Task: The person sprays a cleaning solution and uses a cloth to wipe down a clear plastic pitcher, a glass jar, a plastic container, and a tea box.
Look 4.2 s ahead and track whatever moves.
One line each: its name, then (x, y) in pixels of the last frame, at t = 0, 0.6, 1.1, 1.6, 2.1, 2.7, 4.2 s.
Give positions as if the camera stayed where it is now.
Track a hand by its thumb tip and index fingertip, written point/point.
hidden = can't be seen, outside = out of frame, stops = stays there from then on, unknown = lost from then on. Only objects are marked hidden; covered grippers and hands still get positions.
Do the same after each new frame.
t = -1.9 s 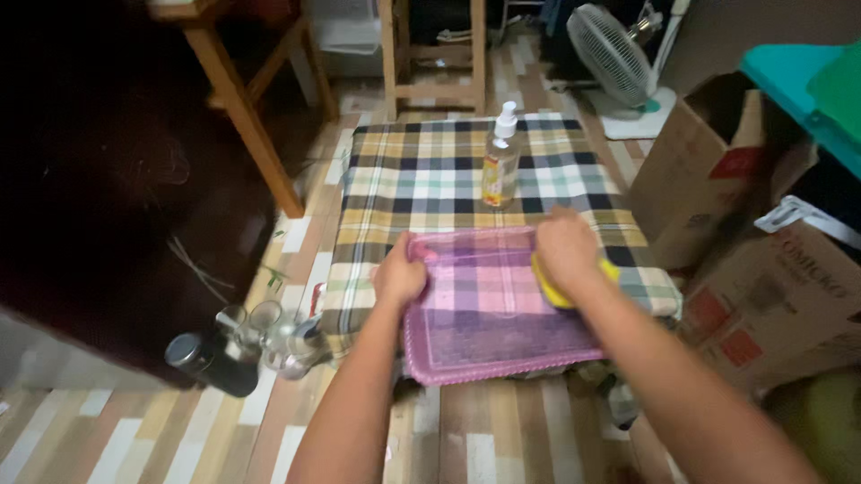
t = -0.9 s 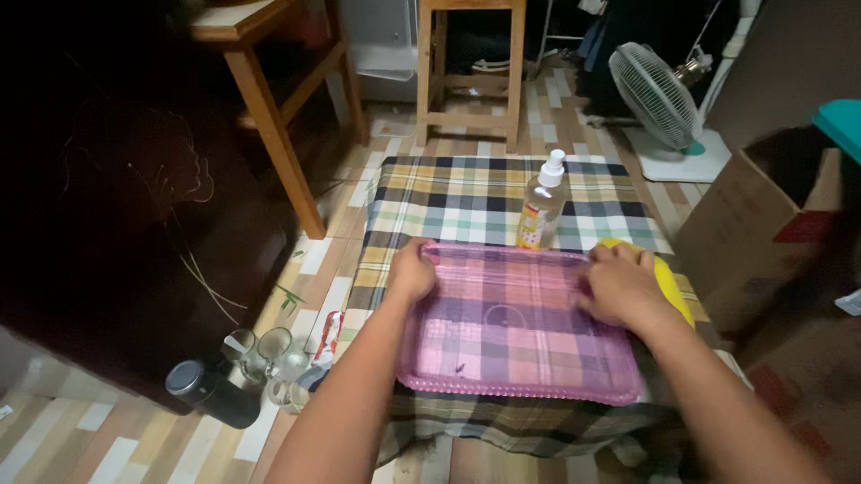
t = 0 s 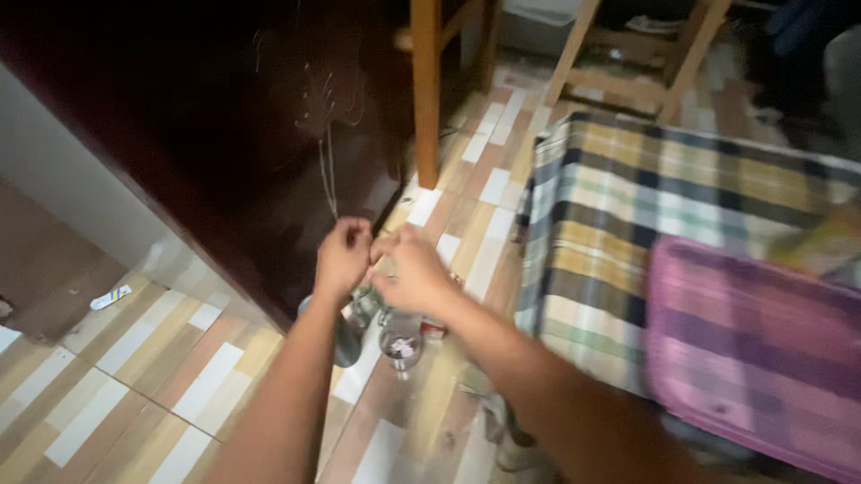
clear spray bottle: (823, 245) (823, 245) (823, 245) (823, 245) (823, 245) outside outside
clear glass mug: (403, 302) (395, 292) (411, 287) (372, 233) (675, 180) (801, 288) (836, 343)
left hand: (365, 232)/(364, 226) (377, 295)/(385, 279) (381, 293)/(387, 286) (413, 317)/(398, 287) (689, 261)/(601, 146) (790, 328)/(706, 284) (841, 375)/(764, 307)
right hand: (376, 279)/(374, 259) (396, 324)/(395, 308) (413, 296)/(412, 296) (395, 232)/(394, 230) (737, 106)/(713, 90) outside outside

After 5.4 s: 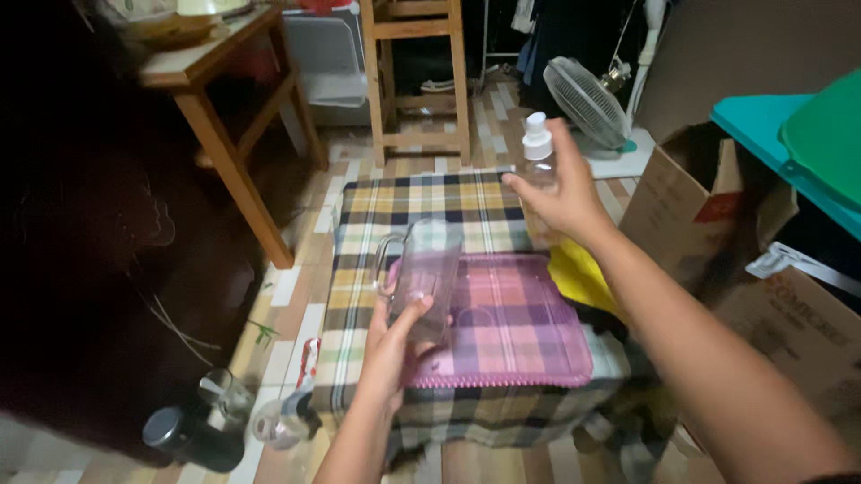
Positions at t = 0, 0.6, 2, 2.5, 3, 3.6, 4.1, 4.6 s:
yellow cleaning cloth: (581, 280) (581, 280) (506, 302) (491, 321) (490, 319) (469, 322) stops
clear spray bottle: (541, 181) (512, 215) stops
clear glass mug: (425, 282) (414, 284) (440, 306) (442, 301) (443, 307) (422, 312) (426, 299) (425, 305)
left hand: (425, 303)/(407, 276) (412, 303)/(397, 287) (451, 359)/(412, 289) (452, 341)/(418, 289) (465, 346)/(422, 282) (430, 335)/(405, 286) (395, 310)/(401, 299) (390, 314)/(402, 301)
right hand: (509, 182)/(533, 132) (495, 213)/(528, 169) (488, 290)/(498, 244) (467, 291)/(467, 264) (480, 312)/(457, 284) (458, 306)/(428, 281) (465, 296)/(433, 266) (463, 297)/(434, 272)

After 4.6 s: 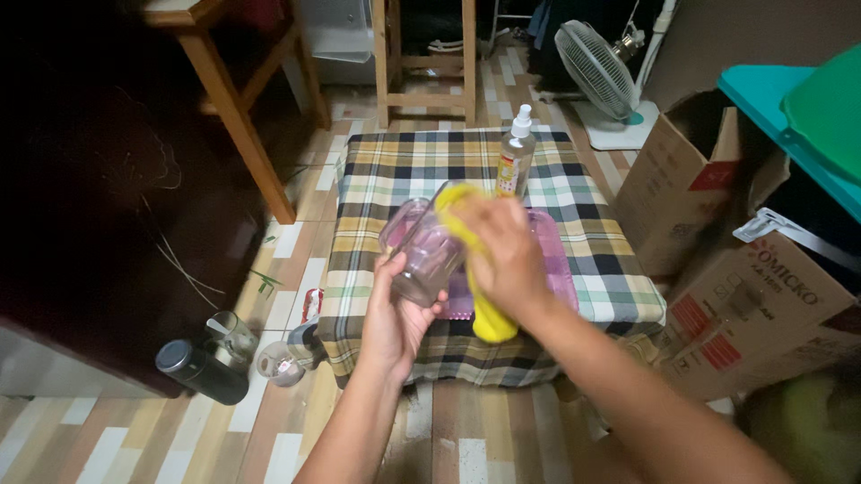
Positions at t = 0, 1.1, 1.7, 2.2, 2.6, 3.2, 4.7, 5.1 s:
yellow cleaning cloth: (478, 266) (481, 275) (483, 284) (481, 302) (486, 297) (522, 272) (484, 284) (497, 265)
clear glass mug: (430, 249) (432, 239) (446, 247) (443, 241) (442, 244) (461, 246) (446, 236) (439, 224)
left hand: (398, 255)/(408, 246) (401, 239)/(413, 233) (433, 257)/(423, 233) (441, 268)/(417, 229) (453, 278)/(426, 233) (463, 284)/(438, 234) (423, 240)/(425, 233) (418, 208)/(420, 202)
right hand: (468, 241)/(443, 214) (473, 243)/(442, 213) (465, 260)/(446, 229) (456, 271)/(440, 242) (462, 267)/(446, 243) (495, 227)/(486, 204) (463, 254)/(446, 228) (470, 224)/(454, 194)

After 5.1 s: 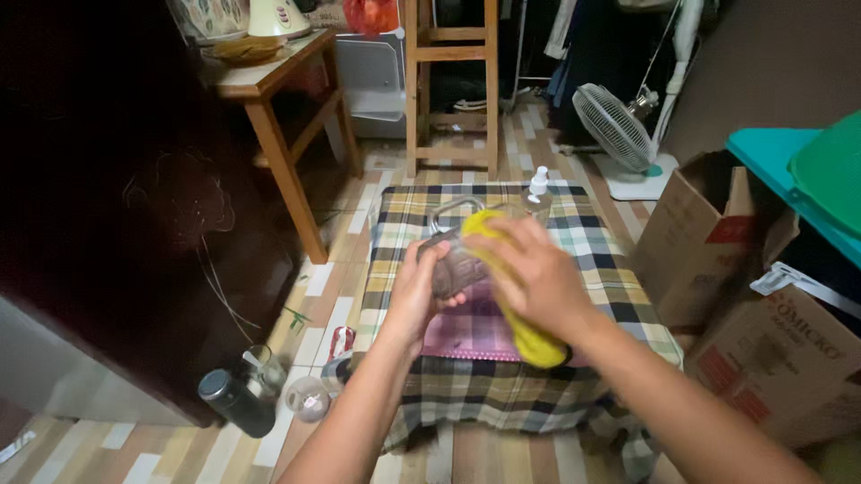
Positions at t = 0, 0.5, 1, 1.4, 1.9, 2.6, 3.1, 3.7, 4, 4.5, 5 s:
yellow cleaning cloth: (511, 298) (508, 320) (494, 325) (483, 332) (479, 309) (502, 317) (500, 327) (547, 293) (581, 316) (546, 325) (546, 287)
clear glass mug: (460, 259) (460, 280) (460, 273) (470, 262) (479, 257) (481, 260) (477, 255) (482, 260) (440, 241) (448, 240) (453, 246)
left hand: (441, 246)/(443, 240) (449, 266)/(447, 259) (444, 265)/(442, 258) (440, 272)/(442, 263) (433, 266)/(459, 267) (443, 273)/(467, 265) (471, 295)/(447, 243) (487, 301)/(453, 246) (447, 261)/(414, 233) (464, 249)/(431, 221) (440, 211)/(391, 167)
right hand: (487, 260)/(473, 234) (485, 273)/(473, 251) (471, 285)/(463, 262) (469, 297)/(464, 274) (469, 299)/(458, 278) (488, 293)/(479, 268) (486, 299)/(475, 279) (547, 227)/(544, 212) (548, 246)/(547, 233) (509, 284)/(509, 278) (505, 220)/(510, 202)

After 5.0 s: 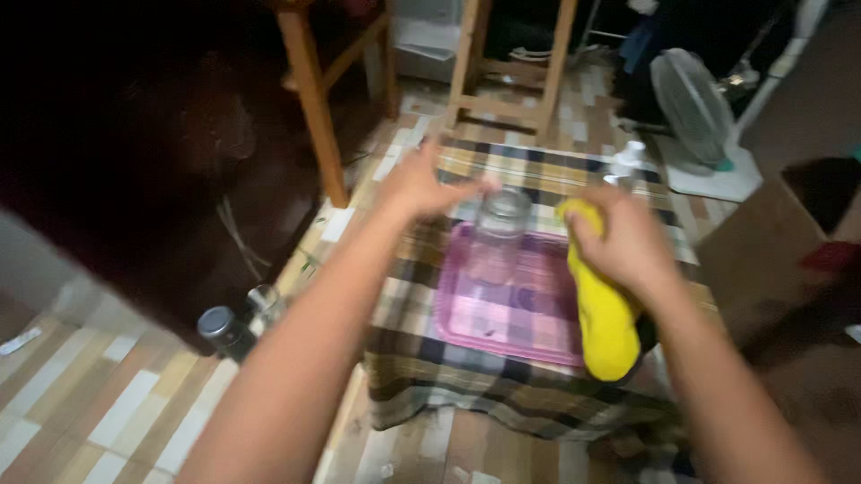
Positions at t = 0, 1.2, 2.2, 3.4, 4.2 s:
yellow cleaning cloth: (601, 302) (334, 359) (321, 344) (339, 381) (396, 276)
clear glass mug: (268, 307) (268, 307) (268, 308) (257, 314) (262, 227)
left hand: (490, 193)/(437, 131) (256, 305)/(248, 291) (254, 320)/(239, 274) (260, 324)/(229, 291) (266, 227)/(233, 197)
right hand: (568, 216)/(575, 195) (300, 321)/(292, 311) (276, 316)/(273, 306) (320, 328)/(326, 319) (355, 235)/(355, 191)

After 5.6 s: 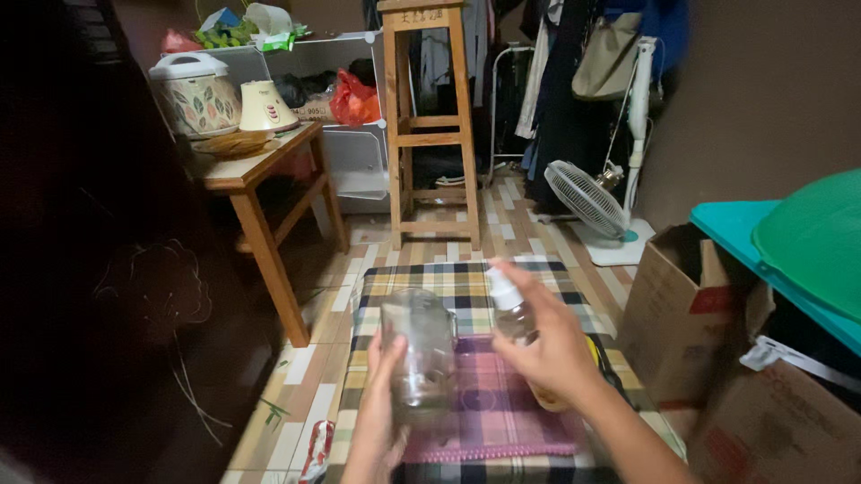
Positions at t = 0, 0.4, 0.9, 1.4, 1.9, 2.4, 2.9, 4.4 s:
yellow cleaning cloth: (592, 356) (592, 356) (592, 356) (592, 356) (592, 356) (592, 356) (592, 356) (519, 292)
clear spray bottle: (521, 329) (536, 394) (545, 405) (529, 403) (521, 407) (544, 267) (514, 293) hidden
clear glass mug: (420, 352) (435, 362) (444, 359) (435, 355) (432, 351) (413, 342) (405, 348) (484, 344)
left hand: (402, 339)/(407, 318) (426, 355)/(399, 322) (430, 351)/(404, 318) (419, 340)/(395, 311) (414, 339)/(393, 313) (414, 339)/(400, 325) (387, 340)/(420, 346) (454, 357)/(448, 314)
right hand: (500, 332)/(506, 251) (498, 390)/(479, 329) (500, 388)/(487, 327) (490, 392)/(477, 333) (480, 396)/(470, 342) (524, 247)/(549, 212) (502, 275)/(508, 262) (520, 308)/(525, 287)

